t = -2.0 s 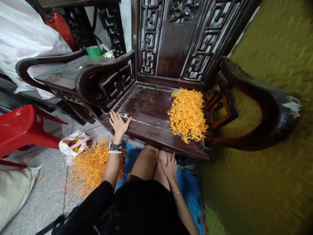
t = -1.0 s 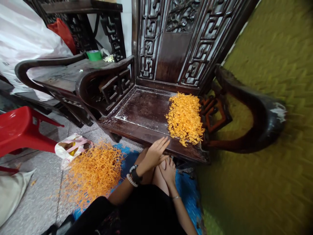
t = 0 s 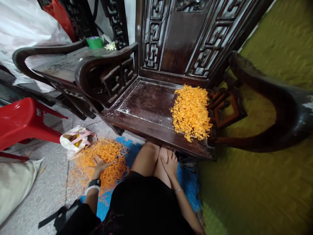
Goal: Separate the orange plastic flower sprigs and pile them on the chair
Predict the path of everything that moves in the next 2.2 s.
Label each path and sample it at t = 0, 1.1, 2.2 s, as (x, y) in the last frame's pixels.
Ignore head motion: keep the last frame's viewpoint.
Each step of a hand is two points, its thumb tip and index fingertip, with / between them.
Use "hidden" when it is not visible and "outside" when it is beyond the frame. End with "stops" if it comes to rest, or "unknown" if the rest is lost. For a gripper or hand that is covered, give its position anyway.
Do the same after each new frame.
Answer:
left hand: (112, 158)/(97, 151) (114, 151)/(101, 147) (115, 147)/(103, 144)
right hand: (162, 156)/(168, 149) (162, 157)/(168, 150) (176, 161)/(178, 158)

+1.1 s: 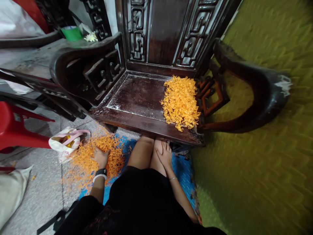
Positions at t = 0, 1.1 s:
right hand: (158, 149)/(162, 142) (171, 150)/(172, 148)

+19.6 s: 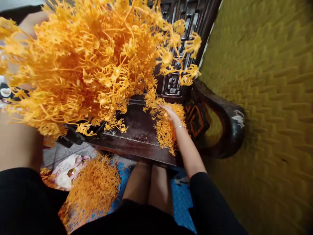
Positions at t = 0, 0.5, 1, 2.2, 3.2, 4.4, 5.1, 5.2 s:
large bunch of orange plastic flower sprigs: hidden hidden (99, 82) (124, 106) (124, 105) (125, 109) (121, 109) (122, 109)
pile of small orange plastic flower pieces: (170, 127) (169, 127) (177, 126) (173, 126) (178, 130) (176, 129) (180, 128) (181, 130)
right hand: (159, 104)/(159, 107) (160, 104)/(156, 111) (148, 105)/(148, 102) (153, 119)/(151, 115) (163, 108)/(165, 106) (153, 110)/(157, 108) (156, 105)/(158, 103) (158, 103)/(160, 101)

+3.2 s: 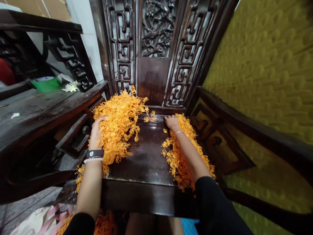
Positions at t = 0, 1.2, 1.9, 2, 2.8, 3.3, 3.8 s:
large bunch of orange plastic flower sprigs: (116, 127) (119, 132) (113, 136) (114, 136) (119, 133) (117, 143) (118, 144)
left hand: (106, 121)/(106, 118) (124, 123)/(119, 120) (106, 128)/(102, 129) (109, 128)/(103, 129) (127, 125)/(122, 122) (123, 167)/(102, 151) (122, 231)/(114, 212)
right hand: (164, 122)/(165, 118) (153, 127)/(157, 124) (155, 119)/(158, 117) (158, 117)/(160, 115) (155, 117)/(154, 118) unknown

